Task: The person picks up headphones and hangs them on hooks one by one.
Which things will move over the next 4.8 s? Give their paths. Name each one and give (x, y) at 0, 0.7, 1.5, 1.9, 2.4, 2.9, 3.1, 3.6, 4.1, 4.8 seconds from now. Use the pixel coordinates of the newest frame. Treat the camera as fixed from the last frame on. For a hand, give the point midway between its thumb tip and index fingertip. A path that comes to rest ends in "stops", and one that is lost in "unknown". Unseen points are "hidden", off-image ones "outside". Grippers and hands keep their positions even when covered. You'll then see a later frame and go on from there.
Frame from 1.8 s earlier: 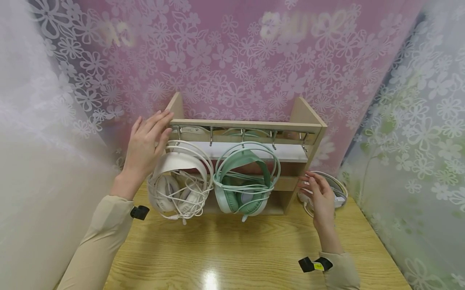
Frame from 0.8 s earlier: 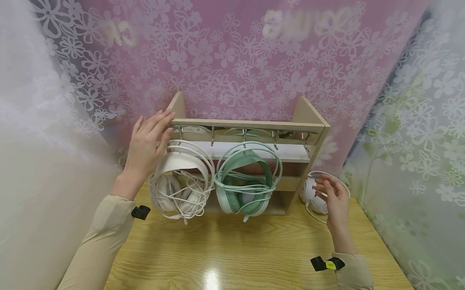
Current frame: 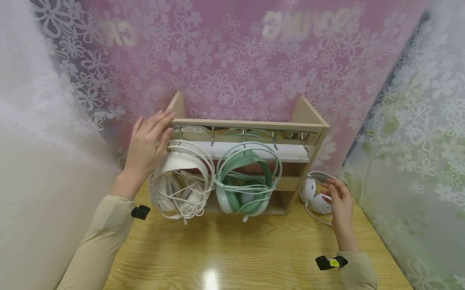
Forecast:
right hand: (332, 181) (334, 186) (333, 186) (331, 186) (330, 187) (329, 189) (327, 192) (326, 195) (328, 197) (328, 201)

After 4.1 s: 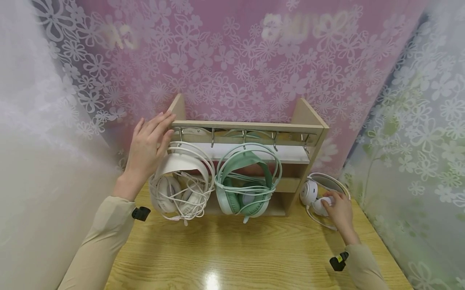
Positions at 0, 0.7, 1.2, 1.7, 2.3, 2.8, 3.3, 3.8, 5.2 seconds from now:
white headphones with gray cable: (323, 196) (323, 198) (323, 199) (322, 202) (322, 205) (321, 207) (320, 210) (320, 213) (321, 221)
right hand: (328, 198) (329, 202) (329, 204) (329, 207) (328, 211) (327, 213) (327, 217) (327, 220) (327, 229)

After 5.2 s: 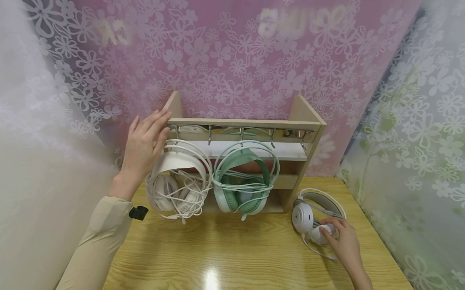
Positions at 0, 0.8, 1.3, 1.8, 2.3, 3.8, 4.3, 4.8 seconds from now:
right hand: (325, 226) (327, 224) (340, 207) (345, 204) (345, 208) (348, 208) stops

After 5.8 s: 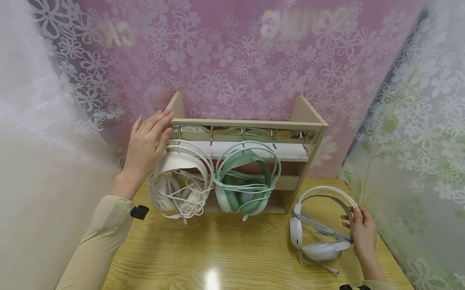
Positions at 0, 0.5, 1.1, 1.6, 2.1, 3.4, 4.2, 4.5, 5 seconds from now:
white headphones with gray cable: (322, 226) (320, 226) (321, 220) (320, 217) (321, 215) (321, 206) (315, 198) (313, 194) (311, 191)
right hand: (358, 205) (353, 200) (354, 195) (354, 189) (355, 187) (355, 175) (348, 164) (347, 159) (344, 157)

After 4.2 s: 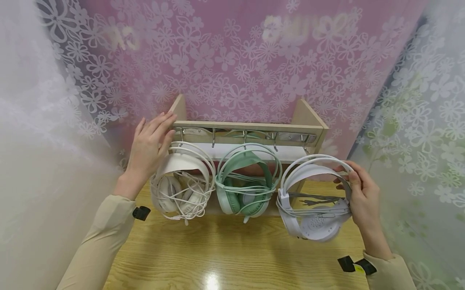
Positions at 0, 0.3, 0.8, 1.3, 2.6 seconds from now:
white headphones with gray cable: (315, 200) (314, 195) (311, 193) (309, 192) hidden
right hand: (348, 166) (347, 162) (345, 159) (341, 159) unknown

